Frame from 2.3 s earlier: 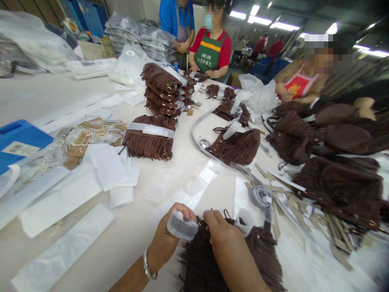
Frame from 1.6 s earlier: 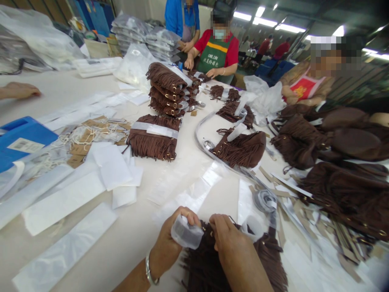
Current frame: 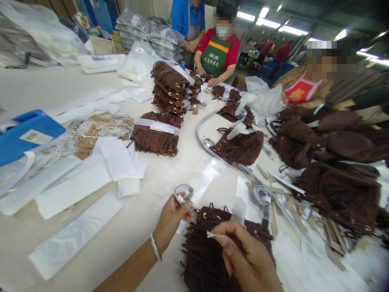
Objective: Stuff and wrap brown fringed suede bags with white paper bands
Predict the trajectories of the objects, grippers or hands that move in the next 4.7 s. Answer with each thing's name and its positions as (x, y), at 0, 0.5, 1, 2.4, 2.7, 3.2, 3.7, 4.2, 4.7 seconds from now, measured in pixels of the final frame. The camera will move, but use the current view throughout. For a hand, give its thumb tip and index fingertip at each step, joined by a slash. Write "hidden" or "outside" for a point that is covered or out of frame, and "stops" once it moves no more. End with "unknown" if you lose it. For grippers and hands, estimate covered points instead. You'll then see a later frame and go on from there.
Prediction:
brown fringed suede bag: (225, 251) (232, 270) (223, 247) (224, 245) (223, 245) (223, 245) (222, 246) (225, 250) (227, 262)
coiled wrapped strap: (184, 194) (190, 194) (185, 187) (178, 190) (178, 190) (177, 190) (176, 189) (178, 188) (186, 198)
brown cardboard hang tag: hidden hidden (206, 271) (207, 257) (207, 258) (208, 259) (206, 256) (203, 250) (202, 250)
left hand: (191, 200)/(185, 194) (196, 218)/(204, 210) (191, 204)/(194, 207) (193, 213)/(195, 213) (193, 213)/(196, 213) (193, 213)/(195, 214) (194, 210)/(196, 212) (193, 203)/(194, 204) (192, 215)/(191, 213)

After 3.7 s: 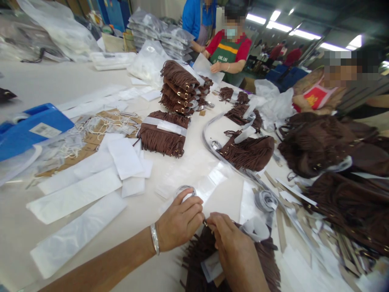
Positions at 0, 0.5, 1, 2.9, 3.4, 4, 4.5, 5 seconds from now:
brown fringed suede bag: (231, 260) (233, 263) (234, 275) hidden hidden (235, 278) outside (235, 291)
coiled wrapped strap: (185, 195) (188, 191) (198, 199) stops
brown cardboard hang tag: (213, 268) (208, 260) (207, 260) hidden hidden (200, 261) (205, 265) (211, 257)
left hand: (201, 217)/(203, 219) (199, 209)/(200, 210) (197, 221)/(195, 219) (196, 213)/(199, 214) unknown
right hand: (219, 230)/(207, 225) (209, 218)/(203, 217) (206, 218)/(203, 217) unknown

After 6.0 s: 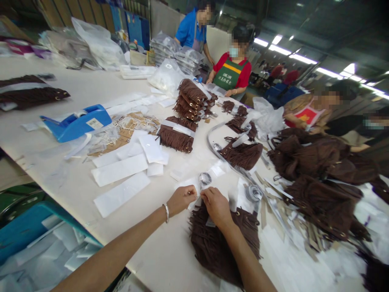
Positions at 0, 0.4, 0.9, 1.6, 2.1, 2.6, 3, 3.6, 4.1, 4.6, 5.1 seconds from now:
brown fringed suede bag: (225, 242) (224, 238) (224, 238) (224, 238) (223, 237) (224, 237) (224, 236) (222, 237) (224, 236) (229, 239) (226, 231)
brown cardboard hang tag: (211, 221) (214, 219) (213, 219) (207, 215) (199, 206) (197, 200) (195, 196) (195, 198) (185, 199) (181, 181) (183, 181)
left hand: (197, 197)/(194, 200) (204, 193)/(202, 193) (199, 191)/(198, 194) (201, 198)/(200, 199) (198, 192)/(197, 194) (199, 198)/(203, 195) (196, 193)/(200, 191) (198, 201)/(198, 196) (191, 193)/(188, 194) (181, 185)/(186, 180) (218, 200)/(211, 191)
right hand: (204, 196)/(201, 196) (206, 193)/(204, 195) (204, 193)/(201, 194) (207, 192)/(204, 193) (203, 217)/(199, 203) (210, 204)/(206, 201) (209, 200)/(204, 199) (206, 204)/(198, 187) (209, 211)/(202, 200) (217, 222)/(208, 211) (236, 212)/(231, 204)

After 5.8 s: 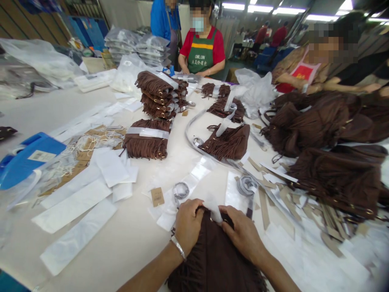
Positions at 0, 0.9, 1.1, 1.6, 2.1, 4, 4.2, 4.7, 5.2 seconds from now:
brown fringed suede bag: (216, 255) (213, 234) (212, 232) (213, 229) (217, 234) (224, 244) (222, 253) (229, 252) (229, 252)
coiled wrapped strap: (181, 191) (181, 191) (180, 194) (190, 197) (195, 201) hidden hidden hidden hidden
left hand: (201, 209)/(205, 207) (179, 216)/(191, 209) (178, 225)/(184, 222) (190, 208)/(192, 210) (194, 221)/(195, 222) (199, 221)/(202, 212) (202, 226)/(206, 213) (217, 239)/(224, 222) (234, 225)/(237, 221)
right hand: (226, 223)/(218, 210) (194, 186)/(181, 186) (190, 190)/(186, 193) (201, 196)/(196, 198) (198, 195)/(198, 197) (219, 208)/(216, 215) (233, 219)/(233, 227) (253, 230)/(252, 243) (258, 234)/(257, 245)

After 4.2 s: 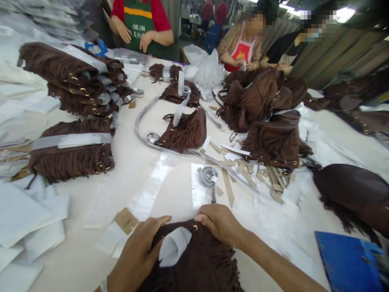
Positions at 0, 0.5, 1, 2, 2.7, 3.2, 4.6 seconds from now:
brown fringed suede bag: (191, 260) (196, 257) (200, 250) (206, 247) (207, 236) (207, 238) (206, 288)
coiled wrapped strap: (208, 176) (208, 176) (208, 176) (225, 190) (212, 212) hidden hidden
left hand: (166, 239)/(171, 220) (181, 250)/(190, 223) (200, 221)/(204, 213) (213, 217)/(198, 222) (211, 217)/(199, 226) (209, 213)/(198, 223) (163, 248)/(165, 225)
right hand: (197, 216)/(201, 222) (217, 219)/(219, 232) (224, 217)/(225, 226) (232, 187)/(231, 183) (216, 219)/(211, 210) (221, 241)/(221, 234) (215, 260)/(227, 230)

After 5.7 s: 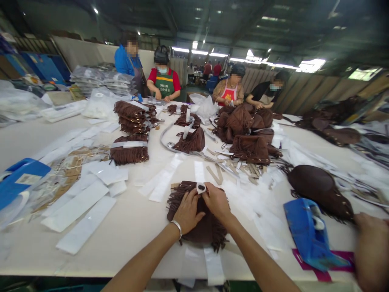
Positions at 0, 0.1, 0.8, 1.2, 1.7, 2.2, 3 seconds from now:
left hand: (203, 212)/(203, 195) (201, 211)/(200, 196) (193, 208)/(203, 198) (199, 210)/(204, 197) (202, 213)/(204, 197) (203, 216)/(205, 197) (190, 241)/(189, 219)
right hand: (205, 191)/(201, 187) (208, 199)/(201, 193) (210, 214)/(201, 200) (210, 216)/(204, 202) (224, 234)/(210, 222) (256, 248)/(240, 232) (201, 208)/(195, 196)

